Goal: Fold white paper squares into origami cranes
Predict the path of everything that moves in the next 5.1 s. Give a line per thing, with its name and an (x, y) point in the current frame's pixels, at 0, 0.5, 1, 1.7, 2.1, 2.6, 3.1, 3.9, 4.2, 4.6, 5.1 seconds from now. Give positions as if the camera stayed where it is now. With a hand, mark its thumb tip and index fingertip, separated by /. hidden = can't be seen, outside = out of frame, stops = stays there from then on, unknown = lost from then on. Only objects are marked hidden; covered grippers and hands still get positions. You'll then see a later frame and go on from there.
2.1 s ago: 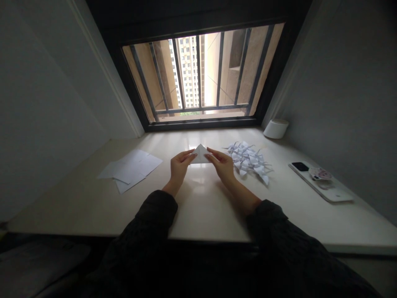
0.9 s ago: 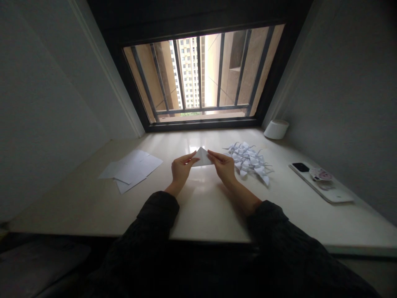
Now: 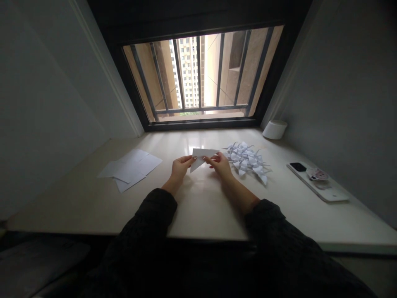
left hand: (197, 158)/(196, 157) (200, 159)/(199, 160) (196, 155)/(197, 157) (192, 153)/(193, 159) (202, 159)/(202, 163) (203, 160)/(202, 165) (204, 160)/(203, 165) (198, 162)/(193, 164) (195, 156)/(187, 147) (199, 158)/(199, 158) (189, 150)/(189, 151)
right hand: (204, 157)/(208, 152) (203, 157)/(202, 160) (199, 159)/(201, 164) (200, 162)/(201, 165) (205, 156)/(206, 162) (216, 148)/(216, 153) (219, 147)/(219, 153) (204, 163)/(207, 162) (204, 160)/(206, 164) (202, 160)/(202, 164) (198, 164)/(199, 168)

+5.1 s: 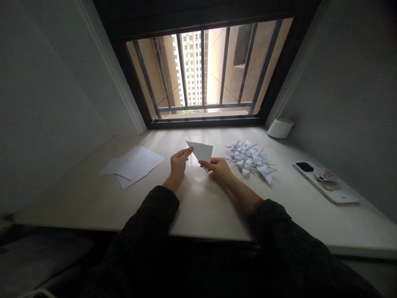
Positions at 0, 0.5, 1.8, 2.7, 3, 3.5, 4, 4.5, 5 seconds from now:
left hand: (192, 148)/(191, 148) (182, 145)/(182, 145) (185, 145)/(188, 147) (178, 145)/(180, 143) (193, 151)/(192, 143) (192, 149)/(191, 149) (194, 151)/(193, 150) (199, 157)/(201, 154) (194, 149)/(193, 150)
right hand: (200, 162)/(201, 166) (198, 166)/(199, 169) (198, 164)/(199, 168) (198, 165)/(200, 169) (201, 163)/(202, 164) (213, 148)/(206, 162) (216, 148)/(214, 154) (216, 149)/(214, 154) (215, 149)/(209, 147)

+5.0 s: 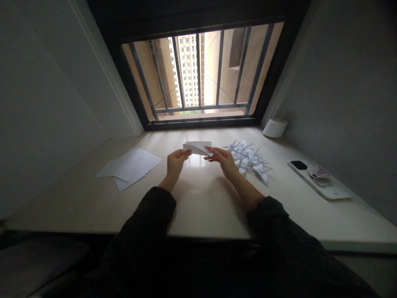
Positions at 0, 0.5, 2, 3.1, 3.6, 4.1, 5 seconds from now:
small white origami paper square: (197, 148) (194, 148) (201, 150) (201, 158) (200, 158) (200, 158) (200, 155)
left hand: (191, 150)/(190, 150) (187, 148)/(186, 149) (192, 152)/(190, 150) (199, 157)/(196, 152) (197, 157)/(196, 152) (197, 156)/(195, 151) (195, 154)/(193, 150)
right hand: (212, 149)/(206, 148) (206, 158)/(201, 148) (211, 150)/(216, 149) (208, 153)/(208, 149) (207, 153)/(208, 149) (206, 153)/(207, 149) (200, 159)/(201, 163)

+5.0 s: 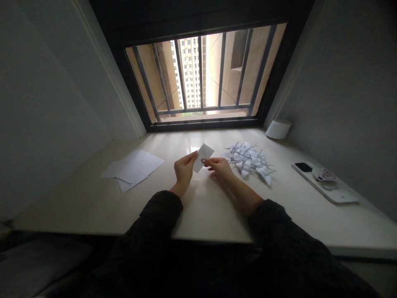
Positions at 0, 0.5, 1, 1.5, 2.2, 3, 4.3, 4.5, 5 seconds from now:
left hand: (197, 155)/(196, 151) (199, 155)/(191, 147) (205, 159)/(204, 161) (203, 158)/(202, 158) (200, 157)/(199, 159) (202, 159)/(202, 160) (184, 150)/(185, 155) (177, 148)/(179, 151) (196, 152)/(192, 148)
right hand: (202, 161)/(204, 164) (206, 157)/(208, 163) (208, 156)/(209, 161) (213, 153)/(214, 158) (213, 151)/(212, 160) (205, 160)/(206, 166) (202, 162)/(203, 168) (207, 158)/(209, 165) (204, 162)/(201, 160)

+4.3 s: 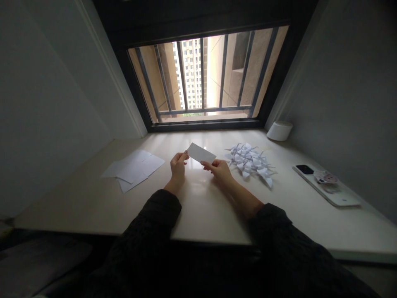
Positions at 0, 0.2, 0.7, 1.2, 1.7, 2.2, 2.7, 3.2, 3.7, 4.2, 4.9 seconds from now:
left hand: (185, 151)/(186, 155) (178, 148)/(180, 152) (197, 152)/(193, 149) (201, 157)/(195, 150) (201, 156)/(198, 151) (193, 155)/(193, 158) (190, 154)/(189, 154) (189, 148)/(194, 153) (194, 153)/(192, 154) stops
right hand: (203, 162)/(204, 168) (208, 159)/(210, 166) (205, 163)/(202, 161) (203, 162)/(203, 156) (205, 160)/(204, 154) (212, 157)/(213, 154) (216, 158)/(209, 152) (213, 154)/(211, 155) (212, 154)/(212, 156) (214, 154)/(216, 153) (214, 152)/(217, 149)

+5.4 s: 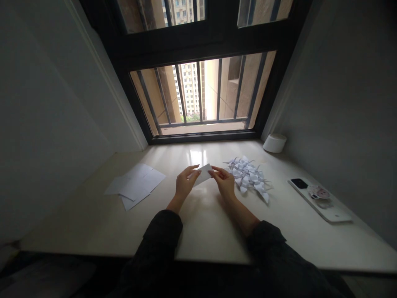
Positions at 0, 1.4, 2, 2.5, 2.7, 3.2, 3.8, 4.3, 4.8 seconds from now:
left hand: (201, 172)/(199, 166) (199, 167)/(196, 163) (198, 168)/(196, 165) (198, 168)/(195, 163) (199, 168)/(191, 160) (204, 172)/(203, 172) (202, 171)/(201, 172) (201, 172)/(200, 172) (199, 173)/(197, 173)
right hand: (211, 171)/(212, 167) (202, 170)/(204, 175) (202, 172)/(204, 178) (202, 174)/(203, 179) (205, 171)/(206, 177) (207, 171)/(207, 177) (213, 167)/(211, 175) (214, 167)/(210, 174) (206, 174)/(206, 175)

